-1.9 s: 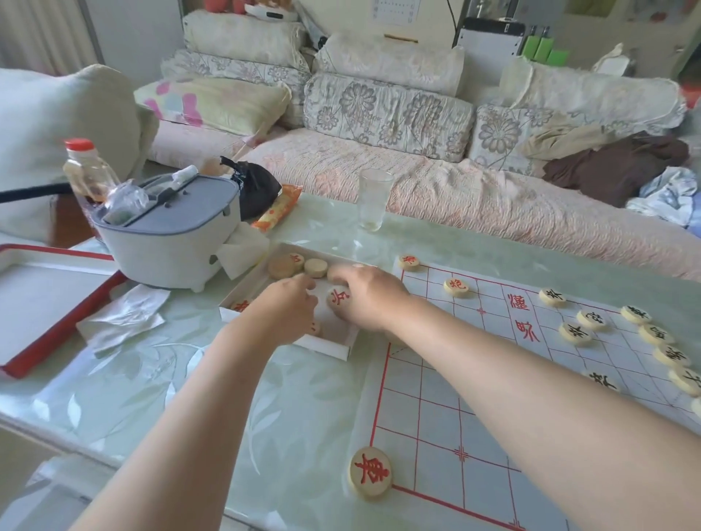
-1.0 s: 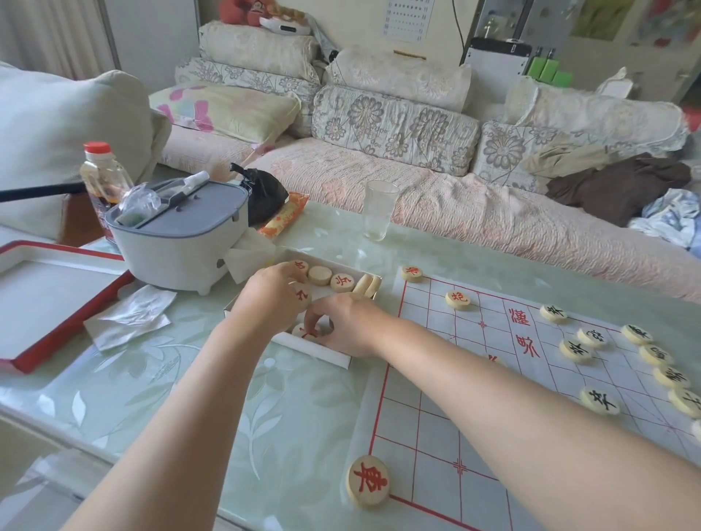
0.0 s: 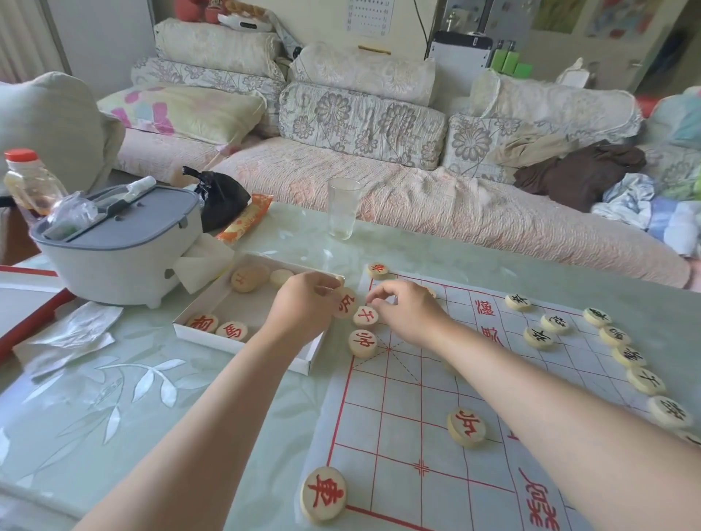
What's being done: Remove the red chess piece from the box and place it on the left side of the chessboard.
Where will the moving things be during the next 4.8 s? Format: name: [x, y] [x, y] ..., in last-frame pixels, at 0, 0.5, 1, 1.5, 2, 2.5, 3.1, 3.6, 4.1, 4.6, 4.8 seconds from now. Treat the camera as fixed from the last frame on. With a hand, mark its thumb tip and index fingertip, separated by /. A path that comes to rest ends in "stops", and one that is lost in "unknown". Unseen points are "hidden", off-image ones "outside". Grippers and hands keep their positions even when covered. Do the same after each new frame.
red soldier piece (兵): [345, 303] [415, 302] [451, 311] stops
red soldier piece (兵): [305, 284] [305, 284] [305, 284] [305, 284] [303, 283] [300, 297] [211, 288] [215, 289] [263, 292] [315, 304] [320, 309]
red advisor piece (士): [245, 279] [245, 279] [245, 279] [245, 279] [245, 279] [245, 279] [243, 279] [246, 277] [325, 271] [352, 360] [350, 365]
left hand: [337, 290]/[339, 284] [381, 319]/[378, 307] [374, 347]/[378, 329] [324, 306]/[328, 300] [266, 309]/[268, 296] [266, 304]/[267, 289] [199, 281]/[204, 270] [201, 285]/[209, 269] [251, 288]/[261, 269] [303, 296]/[312, 282] [311, 304]/[321, 289]
right hand: [374, 298]/[366, 303] [402, 312]/[414, 297] [440, 313]/[449, 313] [361, 284]/[354, 285] [296, 279]/[298, 270] [293, 295]/[299, 289] [243, 296]/[233, 275] [243, 288]/[236, 266] [319, 282]/[322, 267] [352, 372]/[356, 355] [342, 375]/[352, 363]

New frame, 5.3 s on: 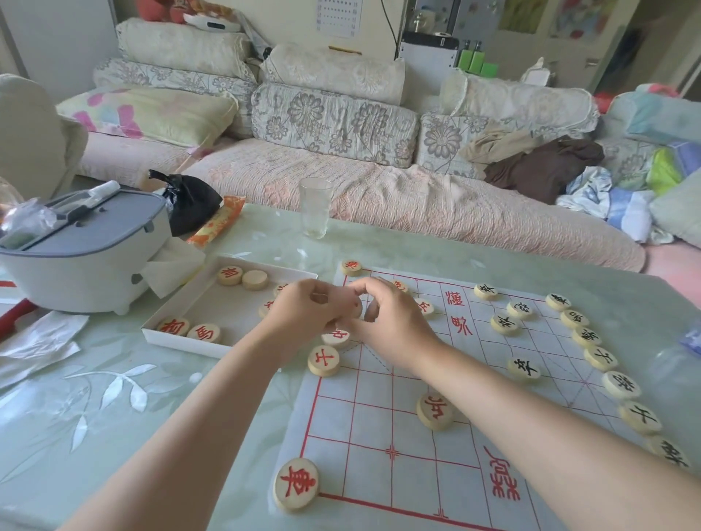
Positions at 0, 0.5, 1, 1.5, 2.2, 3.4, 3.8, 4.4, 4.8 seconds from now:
red soldier piece (兵): [370, 292] [428, 281] [415, 278] stops
red soldier piece (兵): [282, 290] [282, 290] [282, 290] [282, 290] [280, 290] [416, 333] [443, 453] [441, 508] [441, 508]
red cannon piece (炮): [266, 310] [266, 310] [266, 310] [266, 310] [261, 322] [346, 323] [387, 378] [397, 412] [410, 407]
left hand: [356, 299]/[349, 301] [350, 324]/[356, 312] [347, 320]/[356, 311] [260, 312]/[263, 295] [239, 317]/[250, 288] [358, 328]/[350, 307] [404, 399]/[400, 364] [409, 446]/[414, 399] [419, 407]/[416, 395]
right hand: [341, 324]/[346, 301] [418, 287]/[428, 279] [414, 269]/[416, 275] [298, 279]/[287, 276] [280, 307]/[258, 288] [412, 349]/[404, 321] [450, 484]/[437, 447] [433, 459]/[433, 446] [422, 423]/[426, 394]

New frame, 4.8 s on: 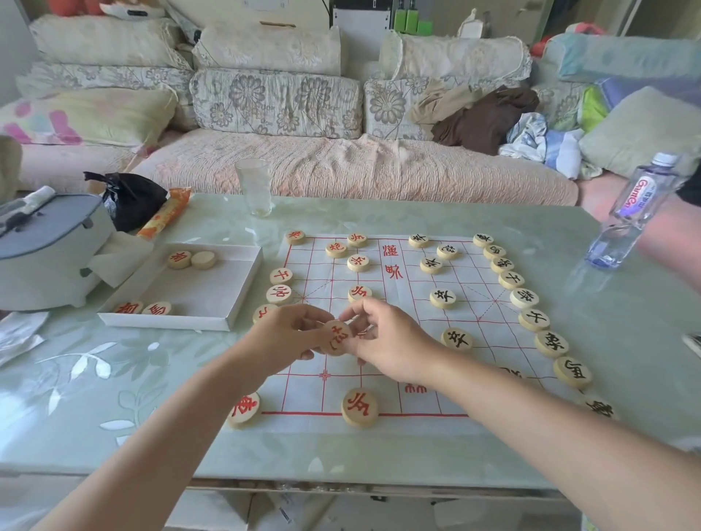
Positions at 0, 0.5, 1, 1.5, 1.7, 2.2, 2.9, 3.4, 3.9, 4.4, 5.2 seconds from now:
red cannon piece (炮): [335, 337] [324, 370] stops
red horse piece (馬): [158, 310] [158, 310] [158, 310] [158, 310] [157, 310] [190, 296] [295, 243] [289, 244] hidden hidden [291, 245]
red elephant piece (相): [128, 309] [128, 309] [128, 309] hidden hidden hidden hidden [214, 268] [231, 260] [264, 245] [285, 261]
left hand: [336, 333]/[335, 325] [304, 339]/[304, 336] [236, 299]/[240, 297] [123, 294]/[138, 282] [119, 300]/[132, 288] [149, 294]/[164, 282] [190, 287]/[191, 272] [214, 268]/[218, 249] [234, 257]/[228, 247] [260, 249]/[257, 241] [273, 280]/[284, 265]
right hand: [336, 343]/[338, 321] [319, 380]/[320, 361] [278, 331]/[271, 326] [182, 294]/[167, 284] [169, 308]/[149, 288] [180, 297]/[171, 276] [288, 248]/[295, 238] [281, 247]/[289, 241] [256, 253]/[245, 240] [264, 255]/[266, 239] [282, 259]/[286, 262]

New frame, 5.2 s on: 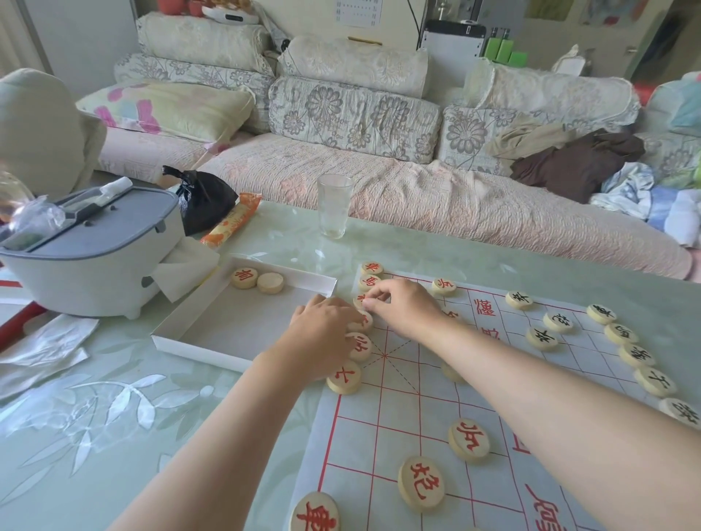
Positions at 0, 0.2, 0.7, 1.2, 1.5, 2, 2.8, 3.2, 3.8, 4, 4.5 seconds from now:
red horse piece (馬): [271, 282] [271, 282] [267, 281] [251, 304] [241, 310] [218, 306] [233, 305] [271, 352] [301, 408] [320, 432] [323, 465]
red elephant piece (相): [244, 277] [244, 277] [244, 277] [244, 277] [244, 277] [237, 282] [274, 296] [334, 379] [339, 424] [338, 421] [336, 414]
left hand: [355, 329]/[369, 311] [328, 309]/[337, 294] [250, 322]/[251, 298] [237, 320]/[236, 289] [244, 326]/[241, 296] [222, 318]/[214, 291] [248, 323]/[237, 290] [289, 377]/[281, 333] [313, 450]/[318, 389] [323, 480]/[333, 410] [315, 482]/[327, 462]
right hand: [363, 301]/[366, 304] [359, 283]/[355, 289] [268, 287]/[262, 268] [254, 287]/[258, 305] [243, 293]/[242, 314] [236, 292]/[231, 276] [252, 311]/[258, 293] [324, 406]/[313, 361] [330, 398]/[328, 412] [325, 431]/[328, 423] [324, 458]/[337, 456]

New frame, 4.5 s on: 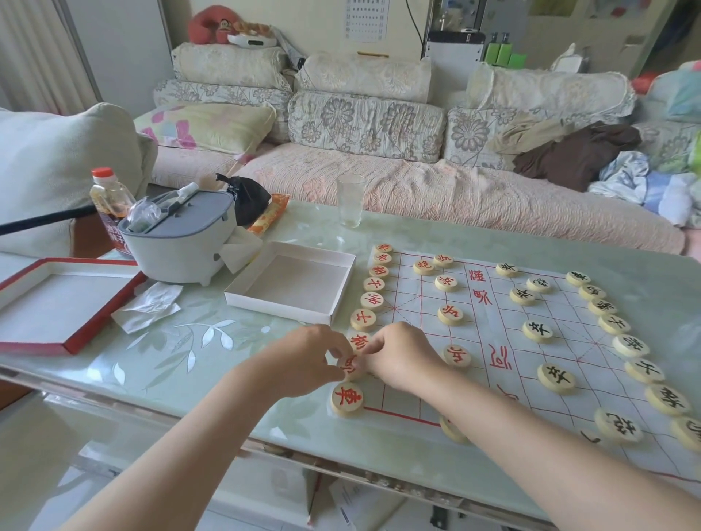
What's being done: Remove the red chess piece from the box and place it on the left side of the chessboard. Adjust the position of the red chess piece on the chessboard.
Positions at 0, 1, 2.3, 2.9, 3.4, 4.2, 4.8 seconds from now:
left hand: [347, 371]/[354, 361] [442, 392]/[452, 351] [443, 369]/[440, 337] [455, 357]/[456, 338] [422, 355]/[430, 339] [387, 354]/[388, 330] [339, 408]/[336, 381]
right hand: [352, 360]/[360, 361] [459, 437]/[464, 405] [465, 371]/[443, 329] [454, 367]/[451, 320] [445, 367]/[429, 337] [420, 371]/[407, 346] [336, 406]/[353, 387]

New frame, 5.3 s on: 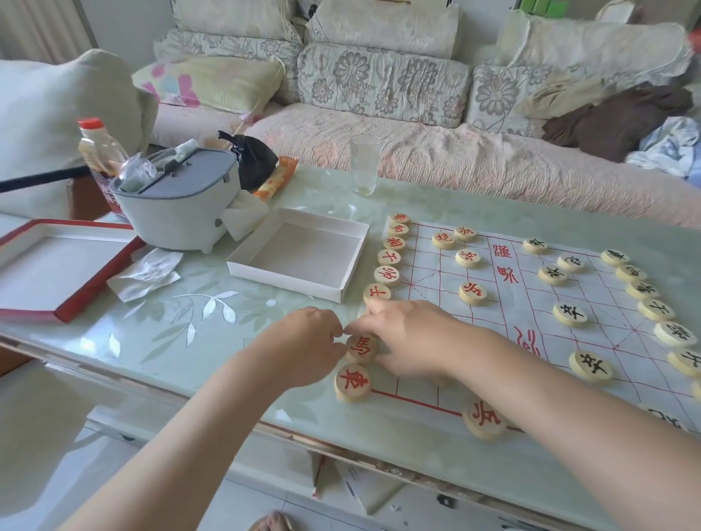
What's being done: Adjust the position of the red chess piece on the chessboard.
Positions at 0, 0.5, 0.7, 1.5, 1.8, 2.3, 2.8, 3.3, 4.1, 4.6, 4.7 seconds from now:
left hand: [345, 338]/[344, 326] [354, 349]/[362, 330] [369, 353]/[359, 322] [352, 366]/[351, 333] [343, 401]/[348, 366] [358, 345]/[351, 333] [358, 307]/[368, 300] [359, 321]/[361, 301] [368, 386]/[366, 332] [354, 396]/[352, 360] [352, 395]/[351, 361]
right hand: [370, 350]/[338, 325] [363, 350]/[359, 336] [363, 357]/[366, 334] [364, 363]/[372, 343] [353, 406]/[367, 370] [387, 329]/[392, 329] [375, 326]/[387, 317] [376, 321]/[385, 309] [380, 334]/[388, 315] [368, 392]/[379, 363] [363, 391]/[375, 362]

